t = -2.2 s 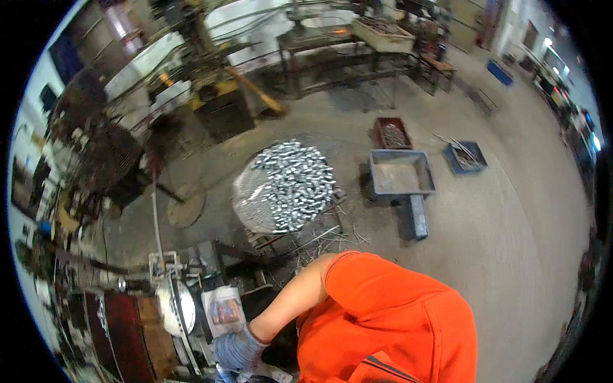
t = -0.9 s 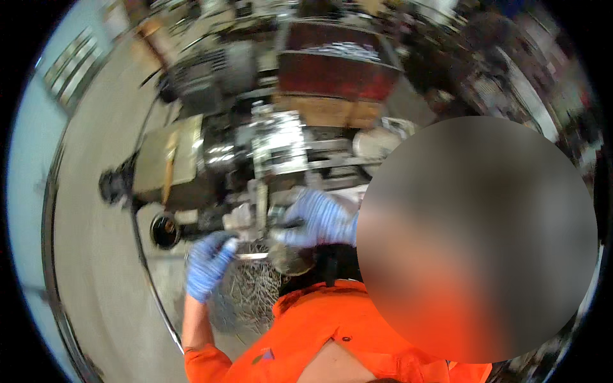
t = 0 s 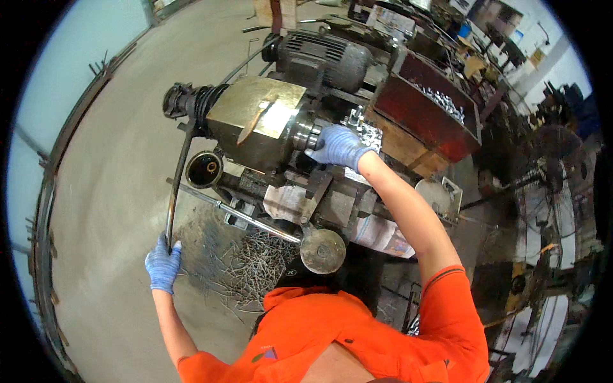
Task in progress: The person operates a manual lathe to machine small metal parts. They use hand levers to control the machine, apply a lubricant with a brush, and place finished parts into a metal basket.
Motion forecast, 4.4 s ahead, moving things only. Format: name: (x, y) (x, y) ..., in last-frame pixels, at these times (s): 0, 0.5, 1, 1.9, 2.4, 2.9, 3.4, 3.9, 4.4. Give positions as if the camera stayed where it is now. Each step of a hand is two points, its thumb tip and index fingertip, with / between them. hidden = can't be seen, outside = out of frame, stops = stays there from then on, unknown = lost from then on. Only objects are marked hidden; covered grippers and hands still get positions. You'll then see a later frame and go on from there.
long curved clamping lever: (174, 196) (139, 197) (159, 213) stops
straight steel feed lever: (484, 222) (484, 222) (484, 222) (475, 230) (456, 277) (451, 282) stops
lathe carriage with tool block: (365, 137) (365, 137) (365, 137) (361, 153) (355, 149) stops
left hand: (176, 243)/(162, 237) (128, 224)/(127, 219) (218, 216)/(212, 215) (201, 189)/(197, 186) (220, 173)/(214, 177) stops
right hand: (309, 155)/(323, 147) (307, 157)/(326, 154) (395, 169)/(400, 166) (466, 232)/(473, 227) (461, 311)/(464, 314) (454, 322)/(459, 326) (453, 324)/(459, 327) stops

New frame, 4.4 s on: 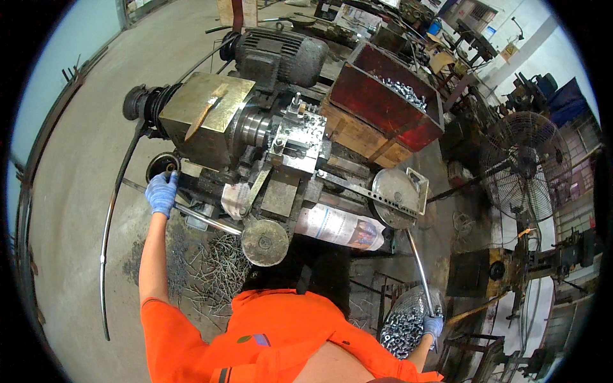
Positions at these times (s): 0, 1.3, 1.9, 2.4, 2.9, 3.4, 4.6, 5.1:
straight steel feed lever: (421, 274) (419, 278) (419, 279) (418, 279) (418, 281) (418, 277) (443, 227) (443, 227)
left hand: (175, 171)/(169, 176) (174, 171)/(169, 175) (174, 171)/(169, 175) (175, 171)/(169, 175) (174, 172)/(168, 175) (174, 172)/(169, 176) (157, 194)/(157, 191) (194, 213)/(189, 216)
right hand: (427, 317)/(434, 319) (425, 318)/(430, 323) (422, 320)/(430, 325) (419, 323)/(428, 326) (419, 324)/(425, 327) (417, 314)/(429, 316) (421, 237)/(438, 229) (394, 260)/(399, 260)

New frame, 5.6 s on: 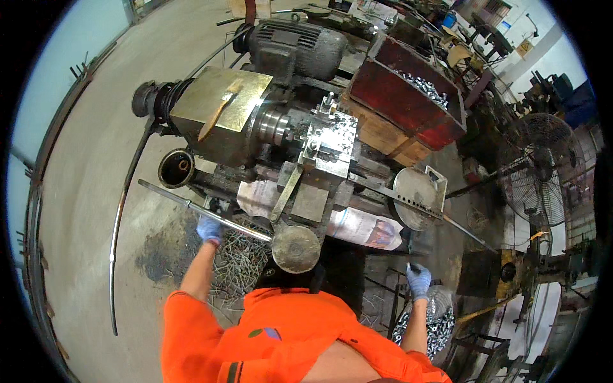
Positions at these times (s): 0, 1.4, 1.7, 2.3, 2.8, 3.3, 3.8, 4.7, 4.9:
long curved clamping lever: (121, 208) (117, 217) (115, 216) (106, 212) (142, 197) (143, 187) (135, 167) stops
wooden-handled brush: (220, 109) (220, 109) (220, 109) (220, 109) (220, 109) (220, 109) (220, 109) (208, 77) (251, 97)
small metal part: (294, 133) (294, 133) (294, 133) (297, 133) (291, 130) (354, 105) (421, 85) hidden hidden
left hand: (217, 217)/(212, 217) (115, 216)/(108, 210) (120, 223)/(115, 224) (110, 215)/(108, 218) (155, 235)/(146, 236) (158, 210)/(140, 201) (174, 158)/(154, 138) (216, 79)/(207, 85) (259, 84)/(246, 86)
right hand: (408, 264)/(413, 264) (404, 183)/(405, 176) (390, 173)/(395, 161) (293, 144)/(302, 134) (274, 144)/(292, 132) (275, 142)/(292, 133) (408, 94)/(420, 89) (390, 236)/(394, 227) (391, 241)/(395, 232)

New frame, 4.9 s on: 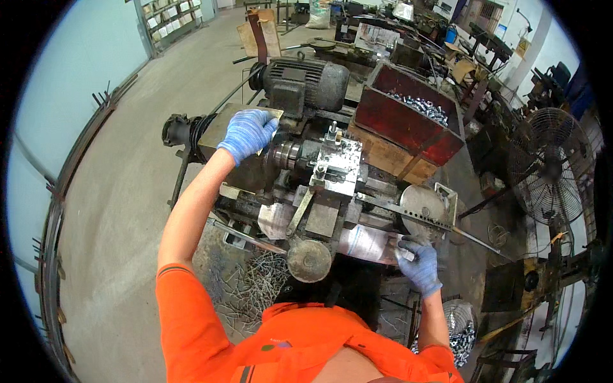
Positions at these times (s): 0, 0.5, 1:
wooden-handled brush: (267, 129) (239, 154) (305, 164)
small metal part: (406, 254) (407, 261) (416, 267)
left hand: (272, 118)/(262, 120) (237, 160)/(235, 154) (303, 171)/(300, 166)
right hand: (398, 252)/(402, 244) (398, 258)/(402, 252) (405, 266)/(409, 259)

